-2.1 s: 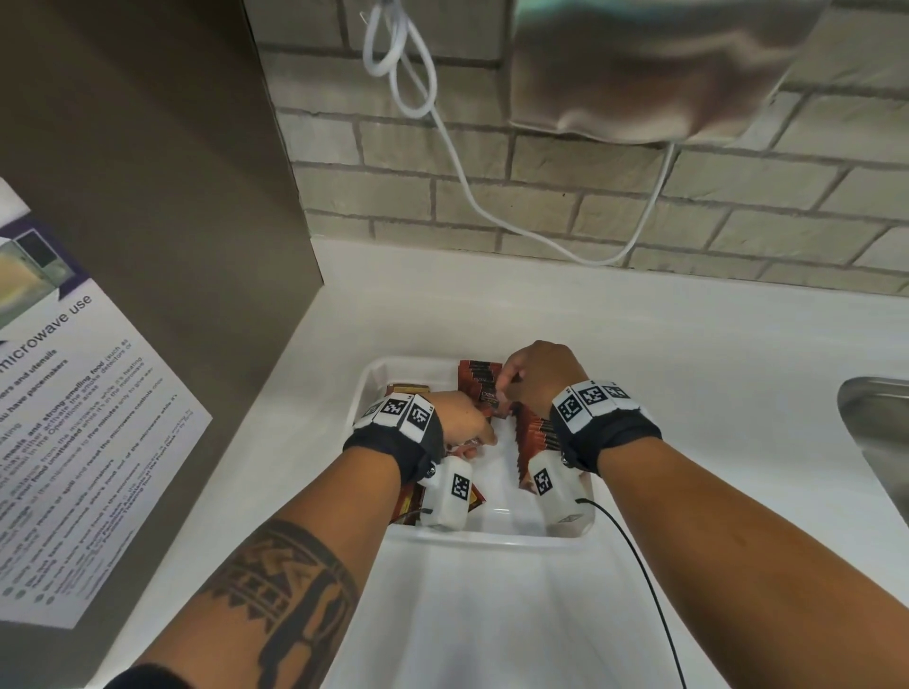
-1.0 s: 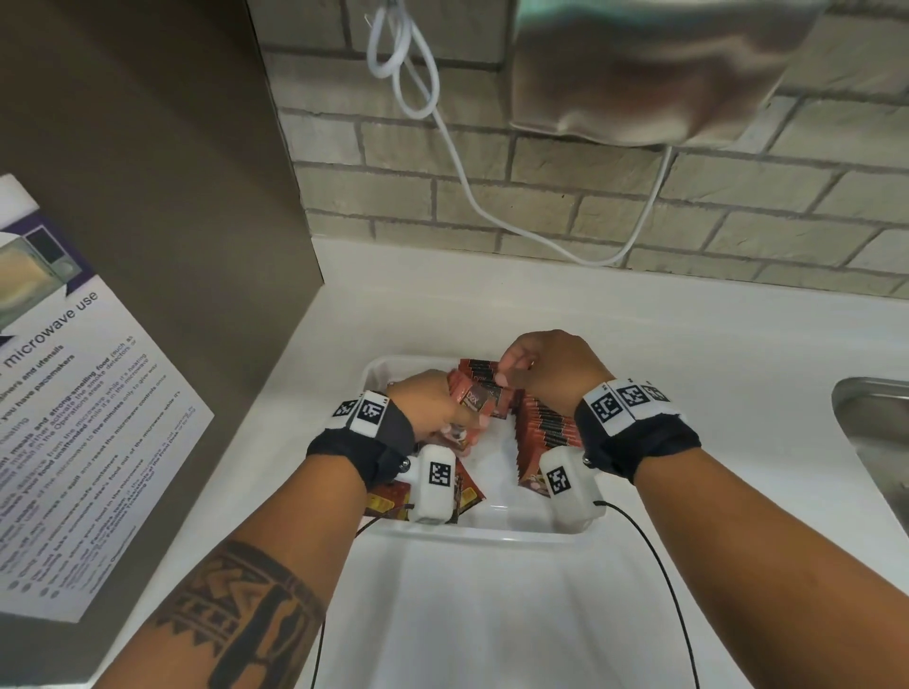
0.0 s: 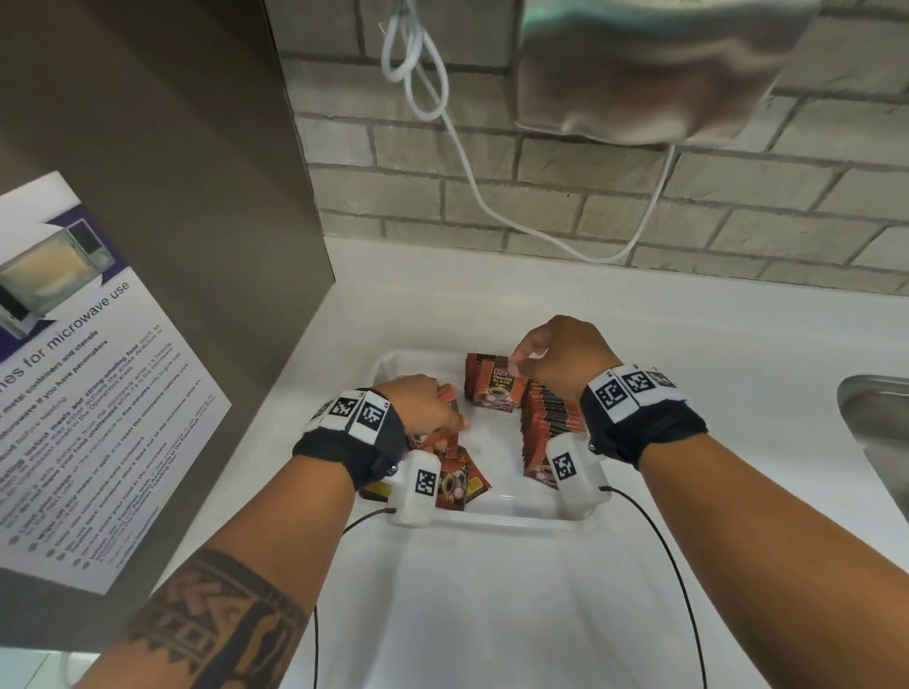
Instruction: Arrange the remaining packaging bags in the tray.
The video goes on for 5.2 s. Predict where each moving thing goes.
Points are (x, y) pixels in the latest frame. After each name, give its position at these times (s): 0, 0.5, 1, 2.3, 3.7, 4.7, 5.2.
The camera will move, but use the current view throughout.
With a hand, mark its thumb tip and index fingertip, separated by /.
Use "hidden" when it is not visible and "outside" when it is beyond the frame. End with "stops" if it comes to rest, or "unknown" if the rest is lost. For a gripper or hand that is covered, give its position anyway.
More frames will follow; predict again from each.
small stack of orange coffee sachets: (447, 401) (483, 441) (483, 442) (455, 401) (486, 429) (446, 400) (485, 452)
left hand: (472, 424)/(444, 428) (503, 432)/(481, 443) (507, 430)/(487, 436) (482, 427)/(457, 438) (498, 435)/(490, 447) (481, 428)/(460, 427) (502, 454)/(483, 457)
right hand: (514, 367)/(511, 371) (510, 386)/(502, 390) (510, 383)/(507, 383) (532, 358)/(518, 366) (521, 375)/(511, 373) (527, 363)/(513, 369) (509, 385)/(505, 387)

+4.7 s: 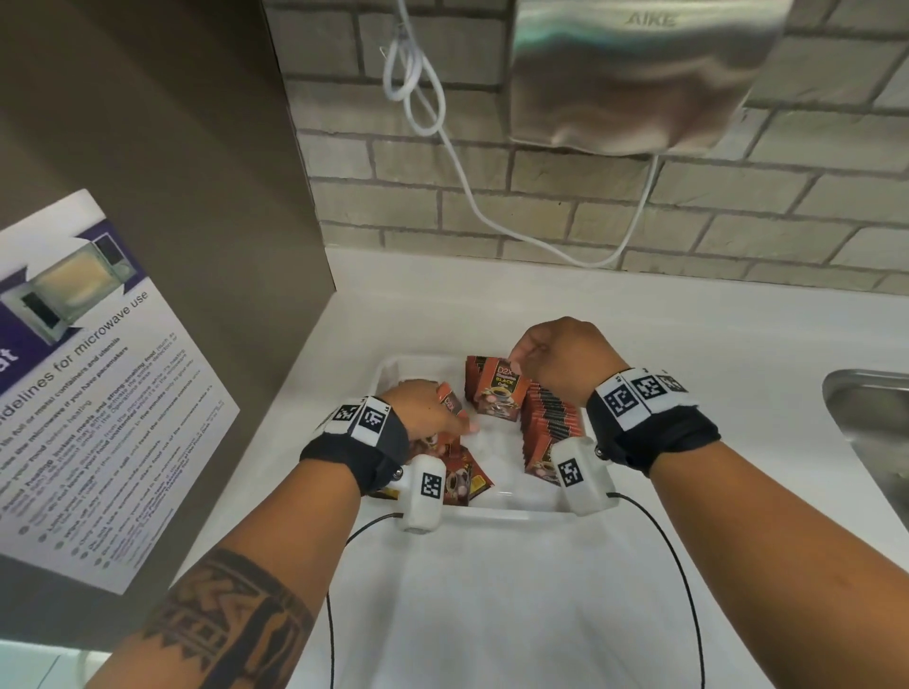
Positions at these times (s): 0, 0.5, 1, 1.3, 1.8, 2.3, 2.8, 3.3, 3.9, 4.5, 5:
small stack of orange coffee sachets: (449, 401) (487, 450) (489, 445) (487, 440) (477, 381) (452, 397) (489, 423) (492, 431) (494, 428) (493, 423) (477, 384)
orange coffee sachet: hidden hidden hidden hidden (495, 382) (502, 390) (500, 401) (499, 401) (500, 398) (503, 400) hidden
left hand: (483, 425)/(463, 427) (503, 451)/(485, 455) (505, 442)/(488, 452) (504, 438)/(490, 447) (502, 416)/(512, 397) (484, 426)/(467, 424) (497, 448)/(478, 451) (501, 444)/(483, 449) (505, 444)/(484, 448) (499, 444)/(480, 448) (505, 412)/(515, 397)
right hand: (525, 362)/(512, 368) (508, 385)/(505, 387) (516, 386)/(505, 391) (517, 382)/(508, 384) (509, 371)/(509, 367) (526, 370)/(518, 374) (516, 389)/(507, 397) (515, 389)/(505, 401) (509, 394)/(505, 391) (522, 384)/(512, 384) (506, 375)/(506, 372)

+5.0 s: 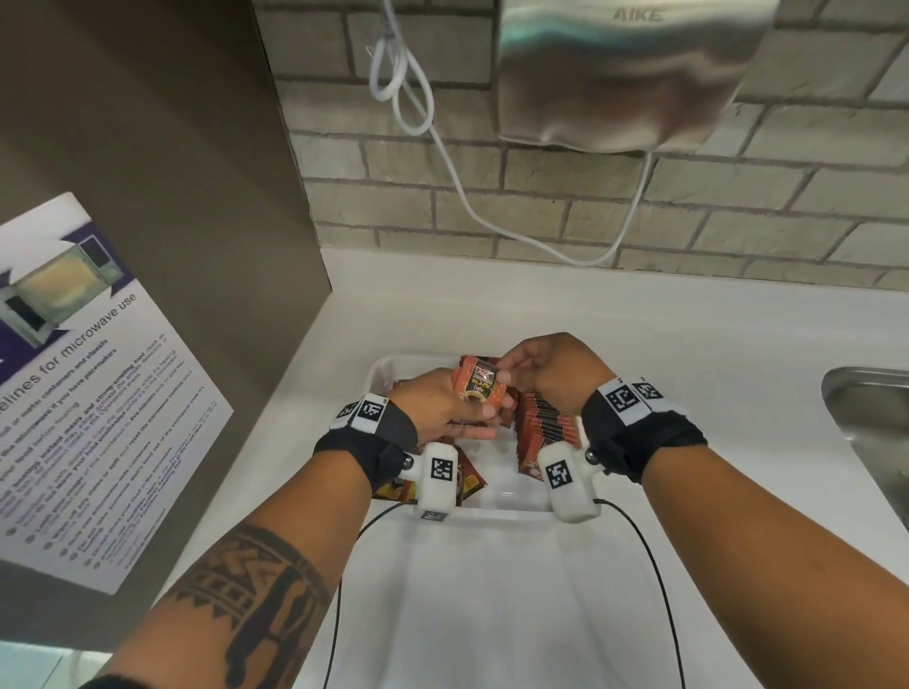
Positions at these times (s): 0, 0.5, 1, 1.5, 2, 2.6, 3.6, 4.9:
small stack of orange coffee sachets: (469, 384) (447, 402) (489, 431) (491, 425) (491, 424) (484, 375) (496, 410) (499, 411)
orange coffee sachet: (481, 382) (489, 392) (491, 404) (493, 401) (493, 401) hidden hidden hidden
left hand: (497, 411)/(506, 396) (477, 423)/(463, 425) (505, 447)/(484, 459) (505, 442)/(488, 451) (506, 440)/(493, 442) (496, 406)/(509, 388) (495, 452)/(501, 444) (477, 427)/(488, 427)
right hand: (497, 375)/(498, 372) (516, 364)/(503, 370) (508, 392)/(500, 399) (509, 398)/(501, 400) (504, 396)/(496, 395) (502, 366)/(500, 365) (504, 393)/(495, 406) (518, 374)/(511, 379)

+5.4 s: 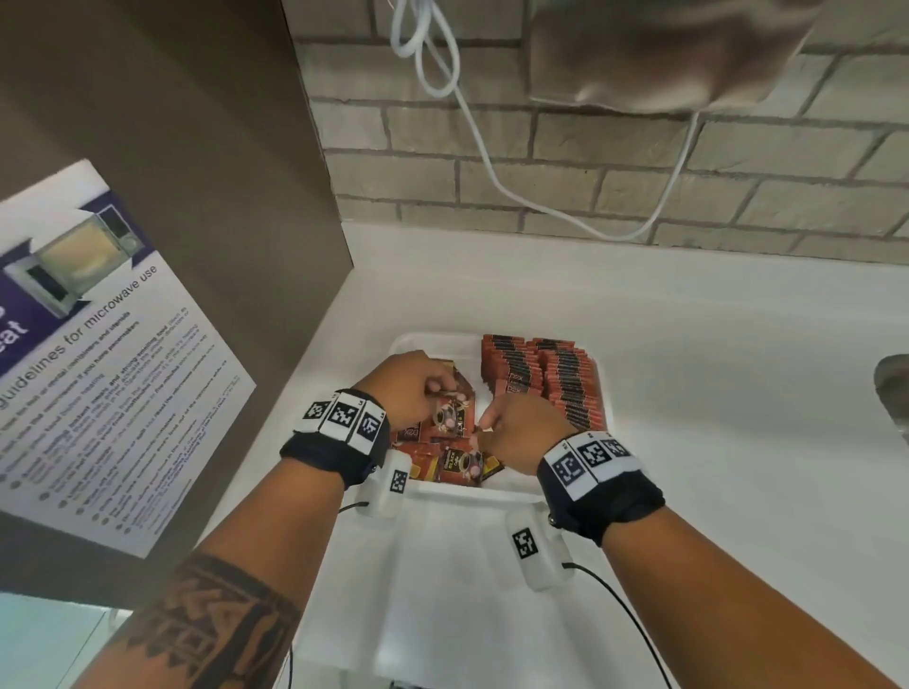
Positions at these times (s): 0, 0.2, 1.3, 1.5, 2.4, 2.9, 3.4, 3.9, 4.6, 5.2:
bunch of orange coffee sachets: (450, 418) (444, 415) (422, 403) (431, 403) (447, 380) (457, 360) (471, 351) (466, 349) (477, 346) (468, 341)
left hand: (431, 401)/(454, 390) (420, 407)/(447, 380) (394, 394)/(424, 359) (393, 391)/(414, 375) (419, 326)/(419, 338) (437, 305)/(444, 323) (475, 323)/(481, 299) (482, 331)/(468, 297) (490, 339)/(482, 295) (476, 339)/(476, 299)
right hand: (475, 435)/(486, 439) (456, 425)/(477, 419) (425, 399)/(442, 392) (438, 394)/(458, 376) (447, 361)/(469, 349) (475, 337)/(487, 331) (491, 325)/(492, 327) (475, 344)/(501, 324) (502, 358)/(515, 333) (524, 337)/(528, 326)

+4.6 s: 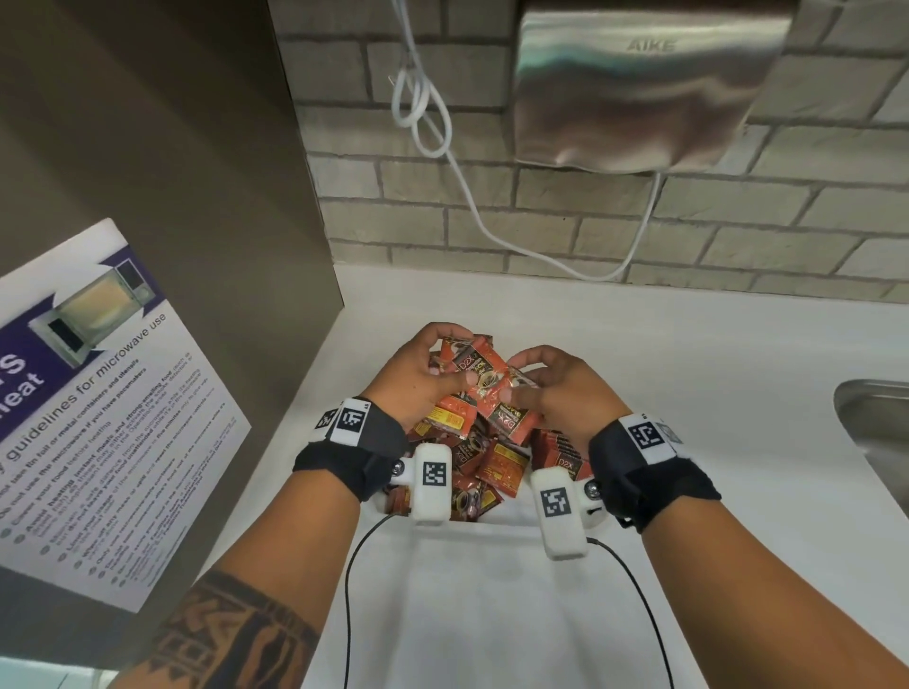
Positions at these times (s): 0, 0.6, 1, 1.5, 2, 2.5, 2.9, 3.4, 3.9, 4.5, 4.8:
bunch of orange coffee sachets: (473, 384) (464, 379) (480, 384) (474, 383) (474, 368) (477, 376) (487, 375) (485, 381) (497, 367) (495, 372) (498, 375)
left hand: (486, 377)/(477, 335) (471, 377)/(471, 339) (488, 398)/(490, 353) (488, 411)/(497, 355) (482, 374)/(484, 316) (486, 397)/(485, 341) (476, 390)/(472, 352) (480, 362)/(465, 335) (483, 366)/(474, 339) (464, 353)/(481, 332) (461, 364)/(458, 348)
right hand: (497, 395)/(508, 371) (516, 374)/(519, 364) (485, 395)/(490, 365) (479, 375)/(488, 349) (485, 430)/(475, 399) (504, 339)/(507, 327) (497, 379)/(494, 347) (497, 374)/(495, 339) (504, 347)/(512, 324) (492, 344)/(480, 355) (485, 350)/(467, 366)

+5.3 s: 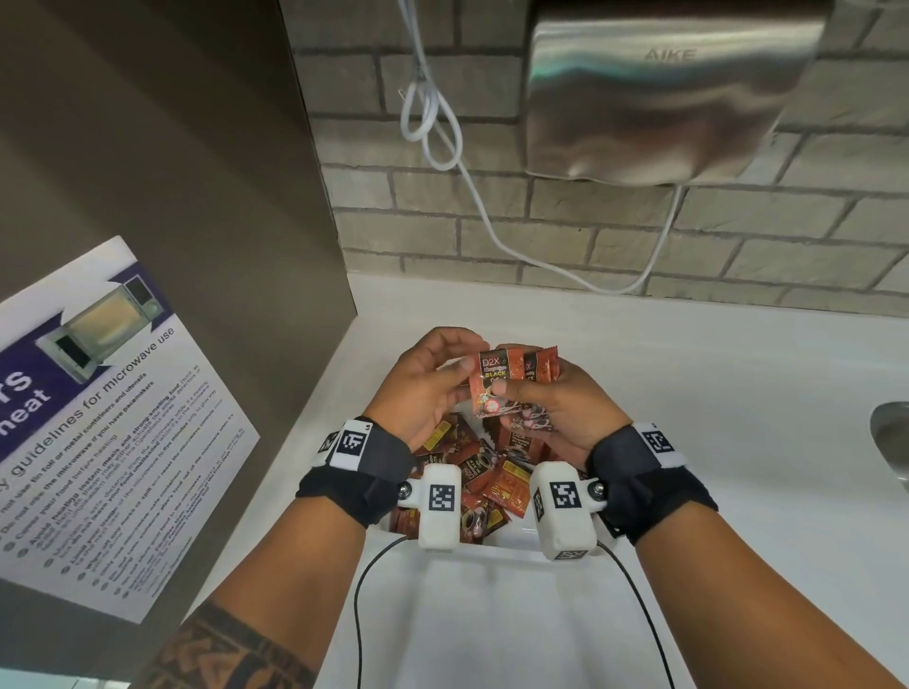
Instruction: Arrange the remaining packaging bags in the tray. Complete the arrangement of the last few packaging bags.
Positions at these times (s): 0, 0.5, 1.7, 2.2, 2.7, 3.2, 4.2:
bunch of orange coffee sachets: (513, 381) (521, 392) (500, 363) (461, 379) (465, 445) (472, 451) (481, 457)
left hand: (477, 372)/(481, 345) (530, 442)/(527, 361) (523, 345)/(498, 325) (485, 377)/(494, 352) (472, 471)/(474, 462) (481, 476)/(468, 467) (478, 482)/(480, 471)
right hand: (492, 387)/(491, 362) (499, 381)/(489, 377) (505, 373)/(498, 364) (505, 404)/(513, 392) (513, 479)/(512, 478) (506, 488)/(508, 476) (518, 445)/(522, 449)

